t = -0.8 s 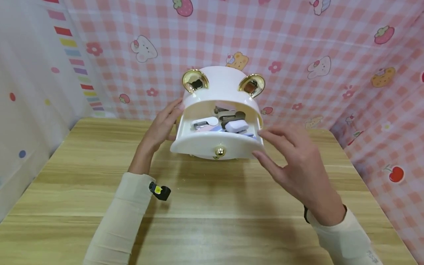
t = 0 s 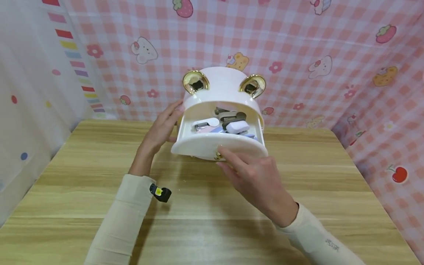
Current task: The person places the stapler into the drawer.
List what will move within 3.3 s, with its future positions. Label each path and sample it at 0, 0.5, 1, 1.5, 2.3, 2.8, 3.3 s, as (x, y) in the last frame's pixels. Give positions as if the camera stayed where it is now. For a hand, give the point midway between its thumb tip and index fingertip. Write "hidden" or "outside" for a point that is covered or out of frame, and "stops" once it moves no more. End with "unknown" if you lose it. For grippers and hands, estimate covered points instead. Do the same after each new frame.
white drawer with gold knob: (219, 144) (219, 143) (220, 136) (220, 129) (220, 120) (220, 117) (220, 116)
right hand: (216, 157) (216, 155) (218, 149) (218, 141) (218, 129) (218, 124) (218, 123)

